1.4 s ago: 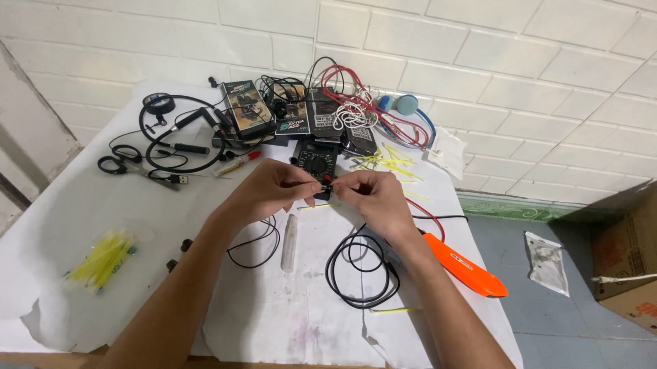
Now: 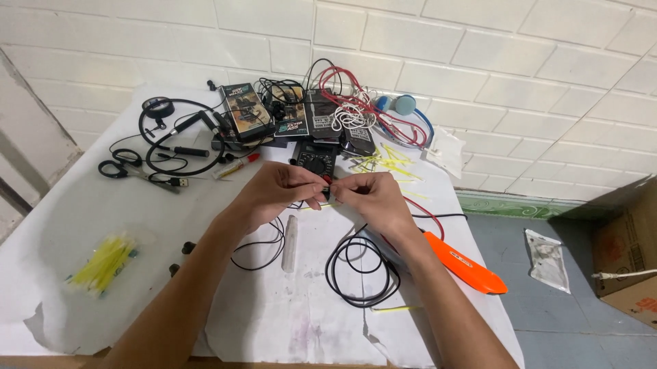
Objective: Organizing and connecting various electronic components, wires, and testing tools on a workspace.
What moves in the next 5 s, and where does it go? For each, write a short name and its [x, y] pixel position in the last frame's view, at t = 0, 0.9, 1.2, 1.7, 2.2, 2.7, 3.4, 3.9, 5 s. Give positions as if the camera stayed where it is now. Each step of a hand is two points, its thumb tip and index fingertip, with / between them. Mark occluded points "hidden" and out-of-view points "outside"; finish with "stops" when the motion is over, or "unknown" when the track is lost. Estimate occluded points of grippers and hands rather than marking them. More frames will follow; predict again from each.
left hand: [316, 190]/[324, 184] [305, 199]/[315, 169] [307, 198]/[314, 162] [306, 198]/[311, 154] [311, 196]/[314, 152] [316, 187]/[320, 162] [319, 189]/[322, 185] [312, 182]/[323, 182] [307, 206]/[313, 157]

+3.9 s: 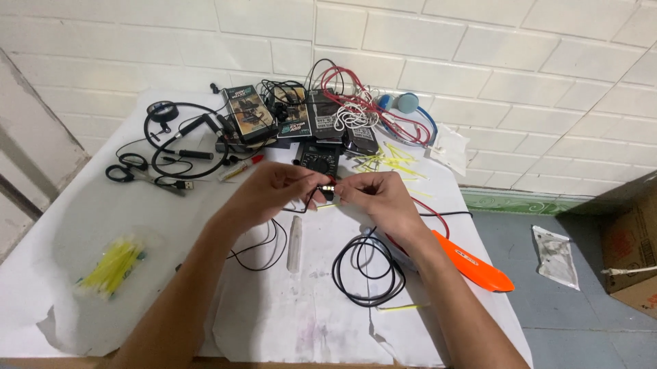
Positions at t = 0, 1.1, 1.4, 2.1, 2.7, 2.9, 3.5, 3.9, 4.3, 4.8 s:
left hand: [314, 184]/[325, 183] [310, 208]/[315, 158] [309, 207]/[316, 168] [319, 209]/[325, 163] [314, 215]/[322, 197] [312, 210]/[319, 201] [312, 211]/[317, 206] [312, 215]/[319, 209] [323, 211]/[328, 210] [320, 209]/[328, 208]
right hand: [341, 193]/[338, 192] [338, 203]/[335, 200] [339, 203]/[335, 199] [332, 204]/[331, 204] [339, 199]/[337, 199] [340, 199]/[337, 199] [339, 202]/[337, 203] [341, 206]/[337, 205] [344, 204]/[341, 206] [345, 203]/[343, 206]

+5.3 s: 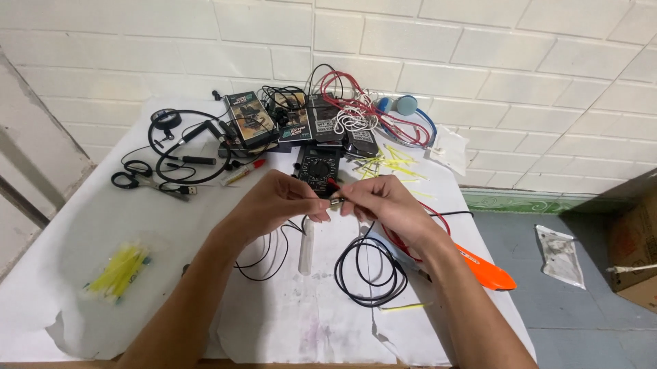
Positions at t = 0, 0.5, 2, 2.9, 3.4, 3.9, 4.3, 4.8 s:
short black sleeve tube: hidden hidden hidden hidden [387, 197] [364, 162] [378, 193] [405, 176]
right hand: [342, 192]/[339, 211] [338, 203]/[335, 208] [346, 176]/[340, 207] [401, 185]/[399, 180] [392, 204]/[392, 197] [377, 164]/[365, 153] [387, 197]/[371, 178] [416, 182]/[388, 169]

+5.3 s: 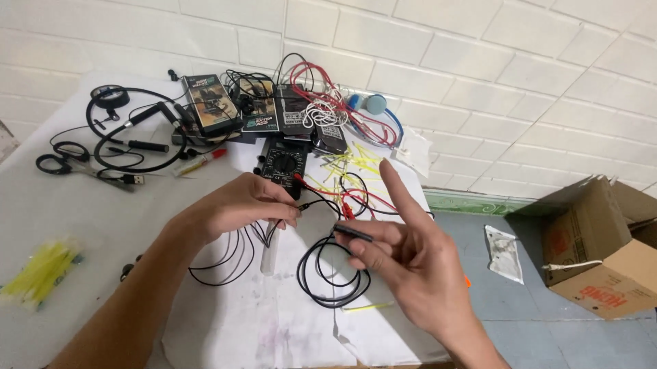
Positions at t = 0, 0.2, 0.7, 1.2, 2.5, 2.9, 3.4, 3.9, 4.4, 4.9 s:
short black sleeve tube: [353, 233] [351, 242] [358, 239] [374, 224] hidden hidden hidden hidden hidden [319, 194]
right hand: [357, 249]/[383, 166] [356, 260]/[378, 176] [360, 255]/[366, 192] [377, 241]/[375, 205] [338, 201]/[322, 190] [305, 212]/[313, 205] [309, 212]/[315, 207] [309, 213]/[312, 208] [315, 218]/[319, 206] [323, 202]/[306, 168]

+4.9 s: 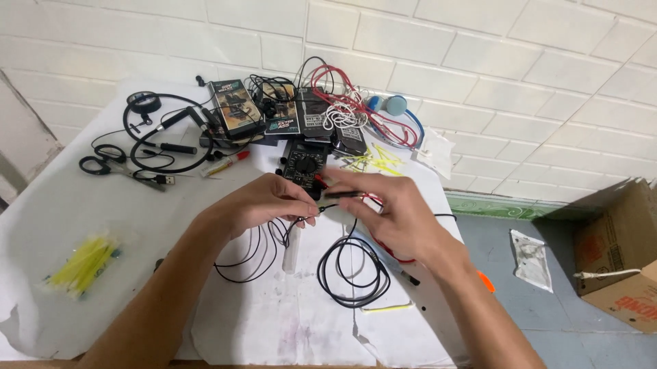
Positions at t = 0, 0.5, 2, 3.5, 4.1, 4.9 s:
black wired earphones: [256, 251] [253, 251] [254, 252] [252, 256] [252, 273] [254, 275]
short black sleeve tube: [342, 195] [319, 211] [311, 214] [318, 210] [337, 218] [340, 218]
left hand: [315, 213]/[314, 221] [314, 209]/[312, 212] [312, 208]/[315, 210] [313, 217]/[316, 213] [324, 225]/[328, 222] [332, 227]/[335, 223]
right hand: [345, 202]/[329, 169] [331, 215]/[317, 207] [323, 213]/[315, 206] [324, 215]/[317, 207] [343, 226]/[344, 205] [345, 228]/[345, 218]

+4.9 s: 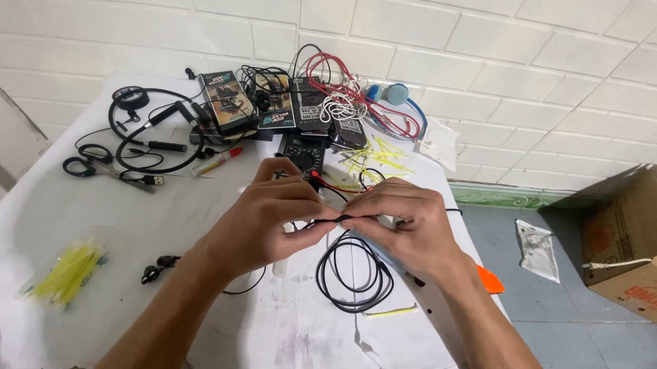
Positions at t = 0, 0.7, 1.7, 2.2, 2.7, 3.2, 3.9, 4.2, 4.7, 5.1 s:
black wired earphones: [248, 283] [249, 278] [258, 286] [258, 296] [253, 291] [256, 292] [248, 286] [243, 285] stops
short black sleeve tube: [339, 218] [339, 206] [352, 217] [345, 212] [338, 207] [337, 203] [336, 197] stops
left hand: [331, 228]/[334, 223] [329, 213]/[323, 207] [337, 215]/[342, 213] [345, 210]/[323, 239] [333, 193]/[326, 228] [338, 194]/[319, 229] [317, 190]/[325, 199] [320, 190]/[330, 193] [329, 200]/[333, 194] [322, 194]/[326, 189]
right hand: [345, 229]/[344, 218] [355, 214]/[357, 201] [362, 219]/[363, 227] [346, 222]/[358, 242] [347, 208]/[347, 225] [341, 206]/[344, 227] [349, 204]/[346, 203] [345, 198]/[341, 201] stops

